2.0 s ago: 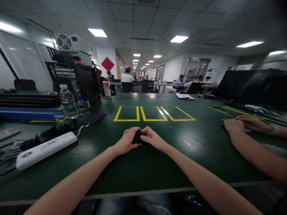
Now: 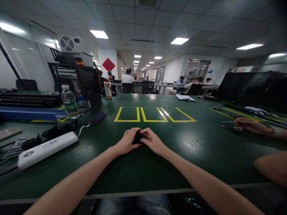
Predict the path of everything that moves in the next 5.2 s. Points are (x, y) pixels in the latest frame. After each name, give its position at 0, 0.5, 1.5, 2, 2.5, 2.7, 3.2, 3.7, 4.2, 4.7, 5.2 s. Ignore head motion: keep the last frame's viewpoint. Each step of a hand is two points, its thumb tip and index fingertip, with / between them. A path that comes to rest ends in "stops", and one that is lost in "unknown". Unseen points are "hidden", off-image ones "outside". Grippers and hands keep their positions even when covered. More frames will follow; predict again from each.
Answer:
black computer mouse: (137, 137) (137, 137) (136, 132) (69, 165) (63, 159) (110, 141) (140, 135) (139, 136) stops
black computer mouse: hidden (144, 139) (149, 134) hidden hidden hidden hidden hidden hidden hidden hidden
left hand: (141, 145)/(142, 131) (140, 144)/(142, 130) (140, 138)/(137, 128) unknown
right hand: (143, 140)/(141, 134) (144, 143)/(141, 136) (146, 136)/(149, 131) (77, 173)/(83, 160) (64, 166)/(70, 152) (113, 145)/(113, 136) (143, 139)/(143, 132) (143, 136)/(142, 132) (142, 136)/(141, 132) (141, 138)/(140, 132) (141, 136)/(140, 132)

